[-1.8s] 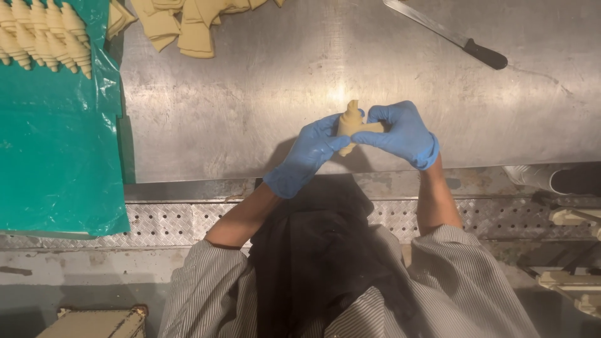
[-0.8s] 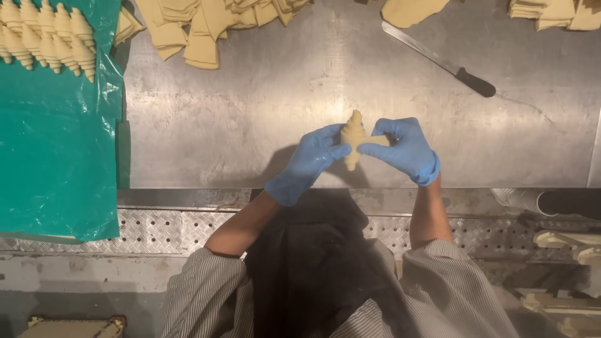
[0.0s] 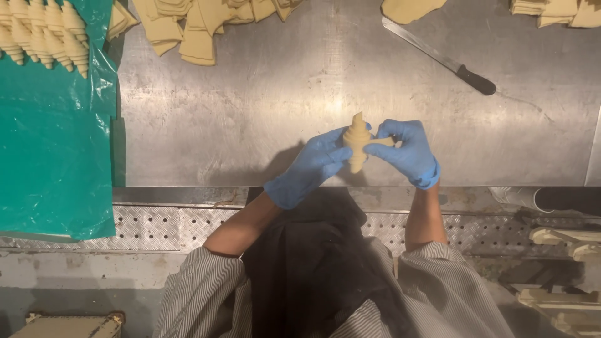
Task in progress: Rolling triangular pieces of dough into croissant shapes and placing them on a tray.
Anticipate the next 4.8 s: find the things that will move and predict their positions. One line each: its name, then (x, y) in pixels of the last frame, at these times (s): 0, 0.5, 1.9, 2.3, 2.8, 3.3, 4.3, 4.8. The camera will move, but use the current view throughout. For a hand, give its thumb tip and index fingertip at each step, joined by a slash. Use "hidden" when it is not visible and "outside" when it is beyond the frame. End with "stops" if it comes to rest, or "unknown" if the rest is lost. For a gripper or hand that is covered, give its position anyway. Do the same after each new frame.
rolled dough croissant: (357, 141) (355, 140) (334, 125) (181, 88) (40, 51) (27, 42) outside outside
piece of croissant dough: hidden hidden hidden outside outside outside outside (325, 115)
left hand: (350, 149)/(360, 128) (350, 149)/(361, 129) (301, 125)/(321, 113) (101, 82)/(118, 73) outside outside (298, 177)/(286, 152) (297, 136)/(308, 127)
right hand: (367, 147)/(376, 146) (370, 144)/(380, 144) (334, 118)/(340, 113) (184, 78)/(177, 61) (197, 65)/(196, 60) (277, 44)/(288, 33) outside (315, 144)/(309, 130)

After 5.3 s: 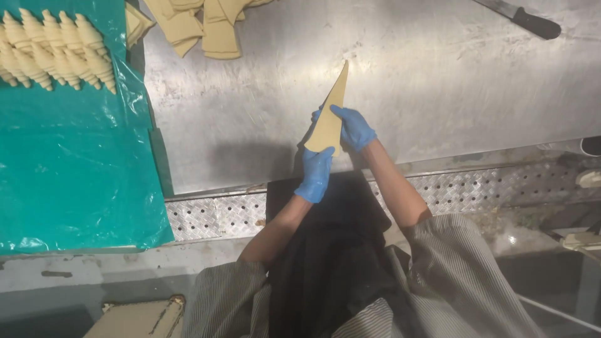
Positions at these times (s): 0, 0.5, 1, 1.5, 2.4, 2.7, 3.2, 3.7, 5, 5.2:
piece of croissant dough: (330, 117) (321, 110) (324, 104) (322, 82) (312, 52) (313, 75) (314, 79) (305, 84) (301, 72) (300, 72)
left hand: (332, 147)/(328, 135) (344, 173)/(337, 155) (343, 165)/(335, 134) (343, 164)/(335, 132) (338, 155)/(332, 127) (341, 155)/(323, 125) (327, 158)/(305, 129) (318, 161)/(298, 130) (319, 158)/(307, 121) (319, 152)/(307, 117)
right hand: (336, 102)/(321, 106) (316, 102)/(311, 104) (317, 80)/(312, 83) (313, 8)/(307, 17) outside outside (329, 142)/(337, 119) (327, 147)/(327, 123) (312, 145)/(311, 119) (312, 138)/(310, 114)

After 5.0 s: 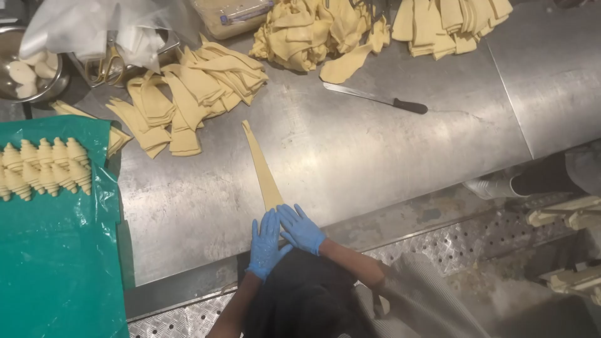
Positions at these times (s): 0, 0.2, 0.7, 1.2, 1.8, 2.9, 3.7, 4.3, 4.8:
piece of croissant dough: (265, 177) (264, 177) (269, 178) (268, 176) (269, 184) (262, 176) (289, 189) (305, 195) (310, 200)
left hand: (292, 247)/(276, 215) (291, 242)/(275, 211) (278, 220)/(279, 209) (279, 213)/(278, 205) (277, 210)/(274, 198) (272, 199)/(271, 177) (284, 192)/(289, 181) (301, 202)/(308, 186) (302, 206)/(310, 189)
right hand: (282, 235)/(278, 212) (282, 229)/(277, 208) (285, 217)/(281, 210) (284, 211)/(283, 204) (281, 209)/(279, 198) (275, 198)/(271, 184) (291, 192)/(300, 188) (313, 198)/(325, 195) (318, 203)/(328, 200)

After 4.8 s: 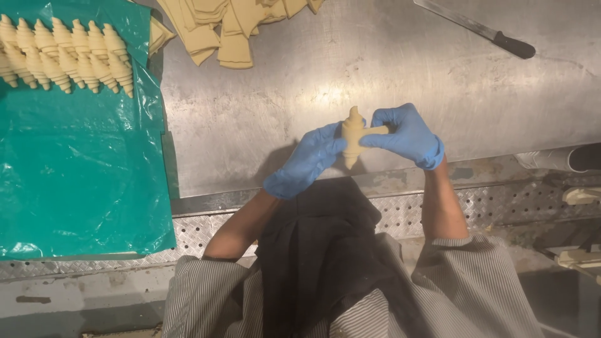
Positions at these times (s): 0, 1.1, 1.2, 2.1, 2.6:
piece of croissant dough: (353, 136) (357, 138) (357, 139) (366, 139) (376, 136)
left hand: (344, 142)/(354, 123) (347, 146)/(357, 128) (348, 146)/(361, 129) (360, 147)/(374, 124) (369, 143)/(383, 120)
right hand: (361, 141)/(373, 140) (366, 143)/(376, 140) (366, 145)/(375, 141) (376, 139)/(387, 139) (386, 132)/(396, 134)

